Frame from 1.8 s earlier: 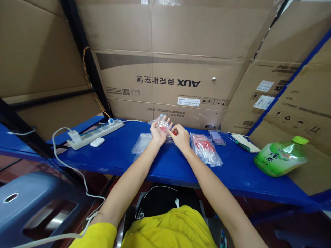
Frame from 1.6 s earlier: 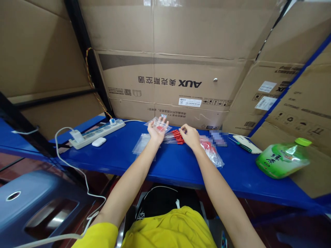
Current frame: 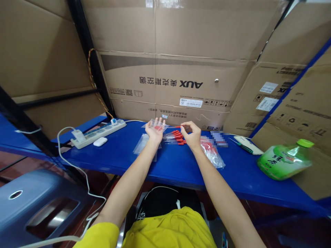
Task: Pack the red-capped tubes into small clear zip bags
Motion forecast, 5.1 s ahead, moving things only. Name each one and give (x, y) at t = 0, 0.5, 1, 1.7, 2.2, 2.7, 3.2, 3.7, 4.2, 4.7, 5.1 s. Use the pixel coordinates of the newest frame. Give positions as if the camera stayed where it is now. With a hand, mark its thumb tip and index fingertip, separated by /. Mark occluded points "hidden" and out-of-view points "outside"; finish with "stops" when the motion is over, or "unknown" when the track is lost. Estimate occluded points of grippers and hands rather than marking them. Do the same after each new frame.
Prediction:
clear zip bag: (155, 127) (163, 125) (164, 125) (164, 126) (158, 126) (150, 126) (159, 125) (163, 125) (163, 126) (159, 127) (156, 127)
red-capped tube: (175, 127) (167, 129) (166, 127) (165, 128) hidden hidden hidden hidden hidden hidden hidden
red-capped tube: hidden hidden hidden hidden (175, 142) (175, 129) (167, 132) (165, 129) (164, 129) hidden hidden
left hand: (151, 121)/(153, 121) (163, 123)/(165, 118) (164, 124)/(166, 118) (164, 123)/(167, 119) (153, 122)/(155, 121) (145, 121)/(147, 120) (156, 121)/(159, 118) (164, 123)/(165, 117) (163, 124)/(164, 119) (158, 123)/(158, 120) (154, 123)/(155, 118)
right hand: (182, 127)/(181, 127) (174, 131)/(174, 131) (175, 132)/(172, 130) (176, 132)/(179, 133) (184, 145)/(181, 144) (183, 132)/(183, 131) (170, 135)/(171, 133) (170, 134)/(169, 134) (173, 133)/(174, 135) (186, 143)/(184, 140) (185, 139)/(183, 138)

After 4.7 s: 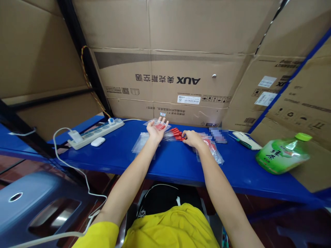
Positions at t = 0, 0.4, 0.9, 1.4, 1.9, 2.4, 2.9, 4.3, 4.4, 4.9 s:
clear zip bag: (157, 125) (154, 125) (153, 125) (158, 125) (162, 124) (163, 125) (163, 126) (173, 131) stops
red-capped tube: (176, 138) (176, 136) (173, 125) (162, 130) (164, 128) (164, 127) hidden hidden hidden hidden
left hand: (155, 121)/(156, 118) (152, 121)/(153, 116) (151, 121)/(152, 117) (157, 121)/(159, 118) (164, 123)/(166, 117) (164, 122)/(170, 117) (161, 121)/(167, 116) (176, 120)/(175, 122) (177, 121)/(177, 123) (178, 122)/(177, 124)
right hand: (184, 140)/(182, 137) (184, 137)/(182, 136) (179, 125)/(179, 125) (166, 134)/(164, 132) (168, 132)/(172, 130) (170, 131)/(170, 127) (175, 128)/(174, 127) (179, 123)/(179, 122) (178, 123)/(178, 124) (178, 123)/(178, 126)

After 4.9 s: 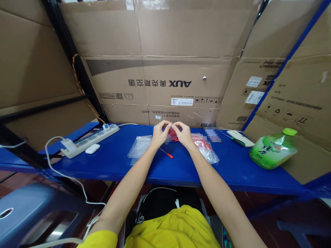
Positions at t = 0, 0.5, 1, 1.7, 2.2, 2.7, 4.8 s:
clear zip bag: (170, 134) (170, 133) (170, 133) (171, 135) (170, 132) (172, 132) (215, 154)
left hand: (172, 125)/(171, 127) (171, 124)/(171, 126) (171, 124)/(170, 126) (171, 124)/(171, 126) (169, 121)/(169, 125) (167, 120)/(167, 125) (176, 138)/(177, 137)
right hand: (172, 126)/(173, 128) (173, 126)/(174, 128) (174, 125)/(174, 127) (176, 124)/(175, 125) (177, 122)/(177, 127) (179, 121)/(179, 126) (143, 135)/(143, 135)

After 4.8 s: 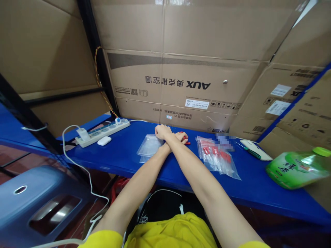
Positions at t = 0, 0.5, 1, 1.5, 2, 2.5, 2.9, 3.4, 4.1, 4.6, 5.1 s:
clear zip bag: (152, 143) (170, 118) (178, 122) (174, 127) (171, 126) (180, 128) (179, 123) (181, 119) (167, 126) (162, 126) (152, 126)
red-capped tube: (177, 155) (177, 155) (177, 155) (177, 155) (177, 155) (177, 155) (177, 155) (177, 155) (177, 155) (177, 155) (174, 142)
left hand: (187, 140)/(187, 140) (177, 133)/(177, 134) (177, 126)/(176, 131) (176, 126)/(177, 127) (178, 127)/(178, 128) (179, 127)/(179, 129) (184, 130)/(183, 132) (179, 123)/(180, 125) (166, 119)/(171, 120) (162, 119)/(164, 120) (150, 118)/(153, 119)
right hand: (153, 133)/(153, 133) (183, 119)/(182, 116) (188, 125)/(187, 127) (178, 130)/(178, 130) (179, 130)/(179, 130) (187, 129)/(186, 129) (184, 131)/(184, 126) (183, 125)/(185, 121) (179, 130)/(179, 130) (175, 136)/(179, 135) (178, 148)/(179, 147)

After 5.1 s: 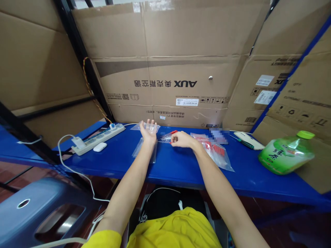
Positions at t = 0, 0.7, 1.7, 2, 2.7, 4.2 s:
clear zip bag: (145, 127) (154, 127) (159, 127) (161, 127) (153, 128) (156, 129)
red-capped tube: (167, 141) (163, 131) (162, 129) (163, 129) (155, 129) hidden
red-capped tube: hidden hidden hidden hidden (172, 134) (161, 131)
left hand: (143, 121)/(146, 121) (152, 120)/(155, 121) (159, 122)/(161, 122) (162, 124)/(163, 125) (153, 123)/(154, 124) (156, 124)/(157, 123)
right hand: (172, 146)/(173, 145) (166, 134)/(166, 132) (166, 134)/(165, 131) (168, 132)/(168, 132) (179, 136)/(176, 135) (166, 133)/(166, 132)

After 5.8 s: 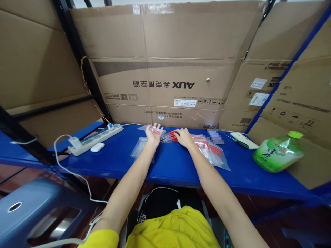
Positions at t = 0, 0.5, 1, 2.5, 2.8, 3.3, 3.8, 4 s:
red-capped tube: (169, 134) (170, 128) (158, 131) (153, 130) hidden hidden hidden hidden
red-capped tube: hidden hidden hidden (169, 136) (169, 136) (170, 137) (168, 129) (165, 128)
left hand: (153, 125)/(153, 125) (147, 124)/(148, 125) (146, 124)/(147, 125) (151, 125)/(153, 123) (150, 125)/(152, 124) (149, 125)/(150, 124) (145, 125)/(147, 125) (143, 125)/(146, 125)
right hand: (175, 134)/(174, 131) (176, 127)/(175, 126) (164, 132)/(164, 131) (177, 135)/(174, 133) (176, 140)/(174, 137) (176, 140)/(175, 139) (176, 128)/(175, 128) (174, 127)/(174, 127)

